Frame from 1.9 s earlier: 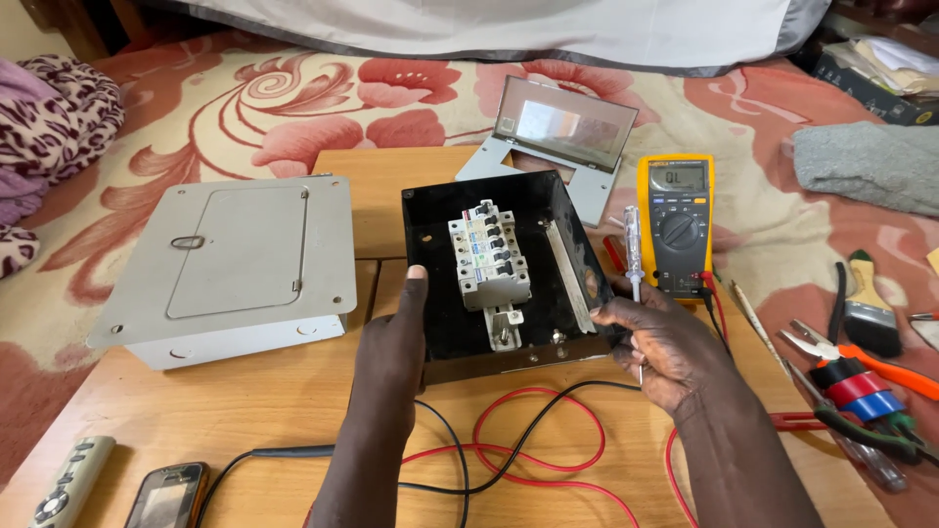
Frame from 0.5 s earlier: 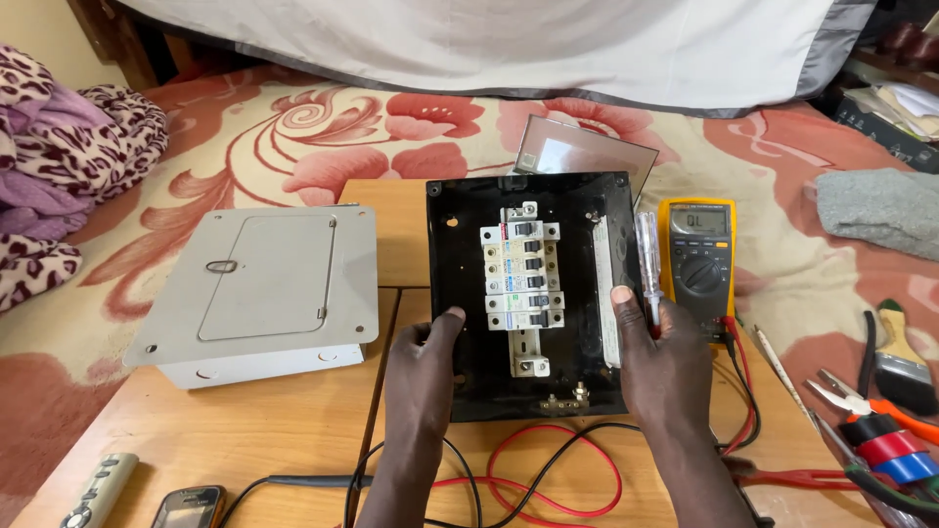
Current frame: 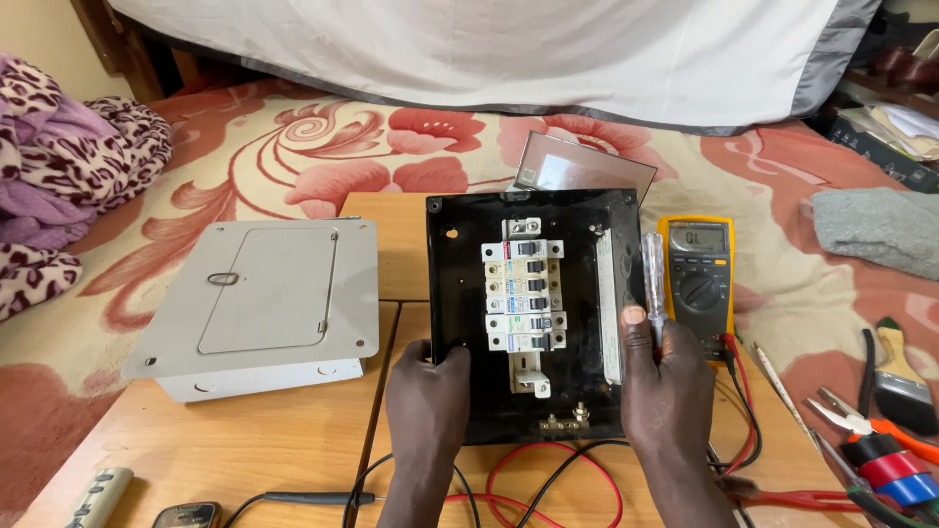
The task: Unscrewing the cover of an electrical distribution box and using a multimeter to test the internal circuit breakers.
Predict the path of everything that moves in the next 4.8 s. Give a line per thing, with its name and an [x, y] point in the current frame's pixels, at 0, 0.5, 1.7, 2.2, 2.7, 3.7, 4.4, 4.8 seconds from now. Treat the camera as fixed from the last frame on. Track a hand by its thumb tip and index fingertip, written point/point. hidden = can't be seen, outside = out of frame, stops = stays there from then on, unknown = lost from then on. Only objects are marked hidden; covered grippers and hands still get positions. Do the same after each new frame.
clear-handled tester screwdriver: [656, 301] [659, 301] [660, 307] [655, 360] [664, 373] [686, 404] stops
left hand: [456, 353]/[467, 366] [453, 357]/[461, 353] [454, 338]/[458, 373] [451, 357]/[455, 372] [459, 348]/[465, 346] [458, 353]/[466, 365] [455, 361]/[465, 370] [452, 357]/[468, 363]
right hand: [631, 315]/[636, 360] [635, 318]/[640, 359] [666, 323]/[627, 355] [641, 360]/[639, 360] [650, 310]/[670, 295] [501, 348]/[569, 293] [500, 352]/[572, 304] [498, 355]/[571, 308]

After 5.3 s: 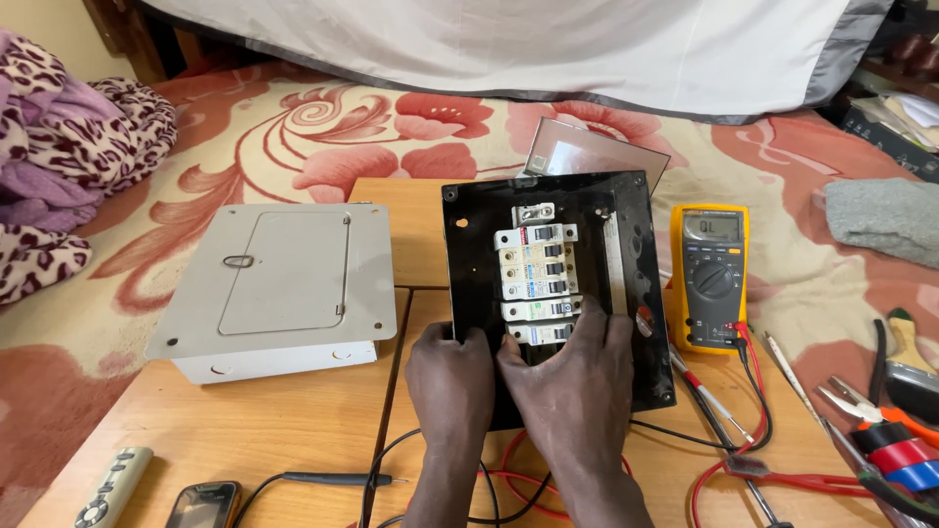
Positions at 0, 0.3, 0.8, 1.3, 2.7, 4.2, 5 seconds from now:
white circuit breaker with green label: [541, 309] [542, 311] [543, 312] [546, 314] [543, 327] [543, 327] [551, 328]
left hand: [466, 348]/[466, 366] [468, 345]/[472, 363] [469, 344]/[477, 358] [471, 331]/[480, 336] [464, 321]/[480, 356] [469, 329]/[483, 338] [470, 330]/[479, 353]
right hand: [512, 343]/[583, 302] [511, 343]/[583, 294] [508, 346]/[581, 300] [508, 342]/[596, 292] [513, 339]/[584, 290] [502, 341]/[592, 272] [507, 307]/[586, 273]

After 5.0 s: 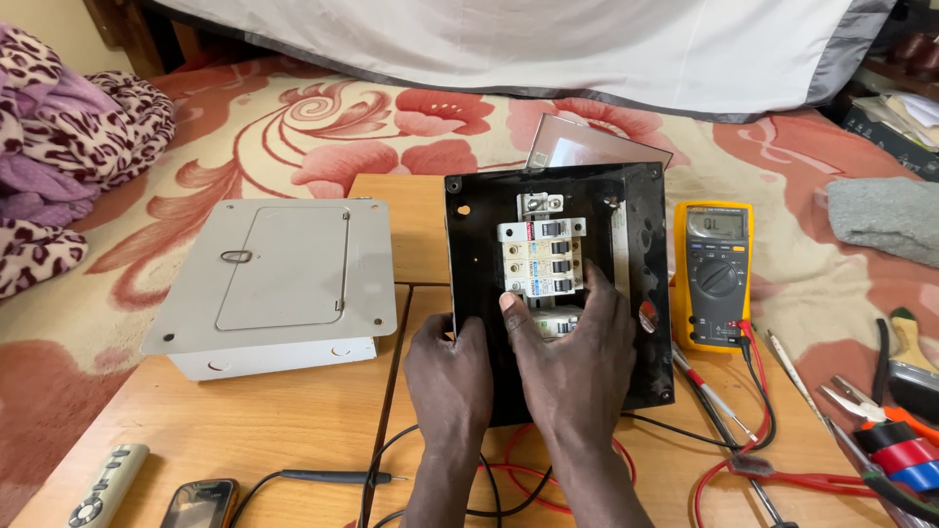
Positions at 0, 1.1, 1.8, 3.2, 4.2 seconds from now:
cream circuit breaker: [543, 248] [543, 248] [543, 248] [546, 263] [550, 275]
cream circuit breaker with blue label: [543, 267] [543, 267] [546, 278] hidden [551, 293]
white circuit breaker with blue label: [544, 286] [544, 304] [553, 312] stops
left hand: [471, 326]/[480, 349] [475, 334]/[474, 326] stops
right hand: [509, 303]/[589, 269] [518, 305]/[584, 289] [526, 272]/[594, 258] [529, 266]/[587, 258] [608, 251]/[625, 225]

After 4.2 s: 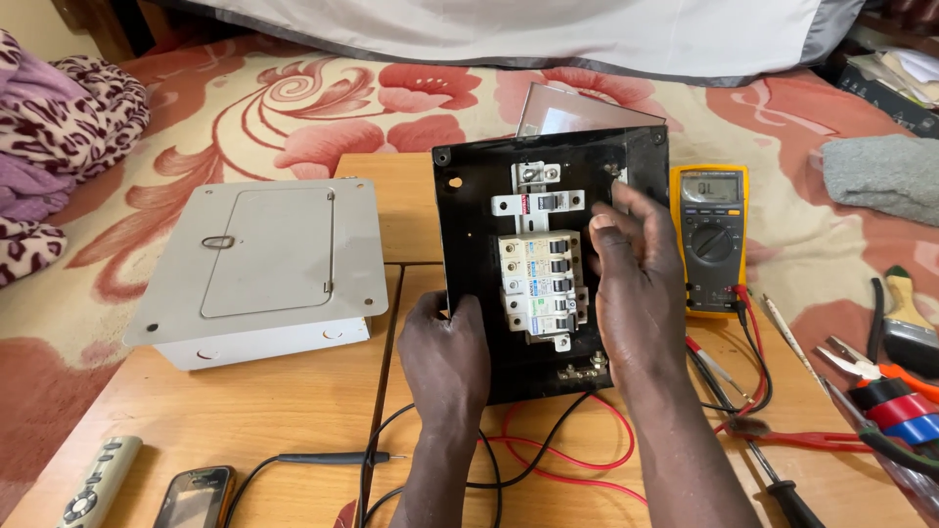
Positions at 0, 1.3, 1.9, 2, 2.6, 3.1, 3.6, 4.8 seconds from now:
left hand: [472, 315]/[471, 307] [476, 317]/[474, 305] [470, 315]/[467, 305] [471, 318]/[468, 306] [480, 288]/[461, 294] [478, 310]/[475, 307] [500, 320]/[462, 295] [483, 308]/[460, 293]
right hand: [598, 217]/[615, 190] [607, 240]/[630, 228] [630, 265]/[637, 293] [637, 264]/[639, 284] [637, 283]/[640, 302] [636, 279]/[629, 299] [635, 278]/[632, 309] [636, 277]/[630, 299]

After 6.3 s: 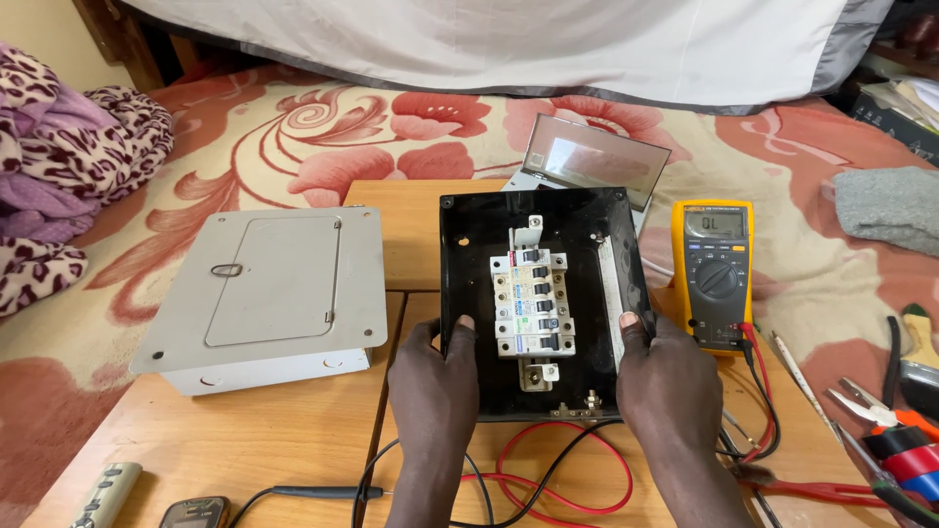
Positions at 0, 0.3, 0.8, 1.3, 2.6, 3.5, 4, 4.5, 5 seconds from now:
black distribution box: [543, 304] [541, 308] [541, 318] [539, 336] [548, 337] stops
left hand: [463, 318]/[454, 325] [449, 324]/[460, 330] [447, 349]/[472, 343] [457, 299]/[454, 307] [483, 283]/[547, 286] [482, 294]/[510, 304] [578, 346]/[550, 381] [570, 384]/[562, 391] [563, 378]/[546, 391]
right hand: [631, 317]/[630, 324] [632, 322]/[628, 337] [629, 324]/[625, 350] [619, 317]/[619, 333] [566, 323]/[557, 314] [679, 420]/[671, 418] [667, 377]/[666, 394] [663, 346]/[654, 360] [624, 330]/[624, 341]

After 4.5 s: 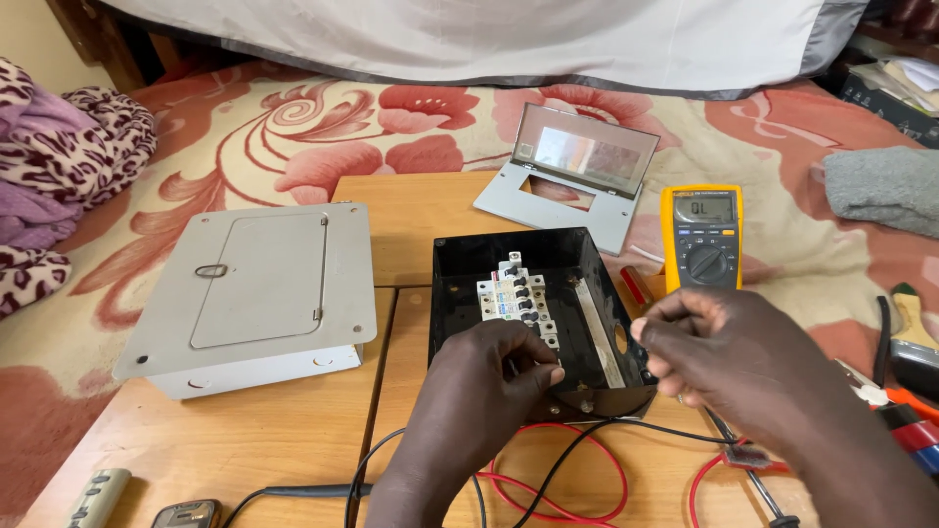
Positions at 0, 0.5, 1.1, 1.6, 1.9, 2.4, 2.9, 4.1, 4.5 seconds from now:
red and black multimeter test leads: [555, 469] [555, 469] [555, 469] [555, 469] [536, 473] [545, 471] [683, 365] [574, 318] [555, 310]
left hand: [556, 372]/[547, 379] [549, 365]/[533, 379] [631, 385]/[597, 380] [723, 409]/[685, 410] [702, 457]/[686, 436] [686, 392]/[676, 383] [660, 412]/[654, 369] [577, 285]/[587, 249] [585, 345]/[580, 310]
right hand: [647, 330]/[639, 345] [609, 316]/[610, 326] [711, 328]/[725, 327] [748, 353]/[788, 339] [733, 367]/[753, 355] [681, 343]/[665, 381] [674, 307]/[672, 338] [539, 340]/[554, 366] [608, 254]/[574, 249]

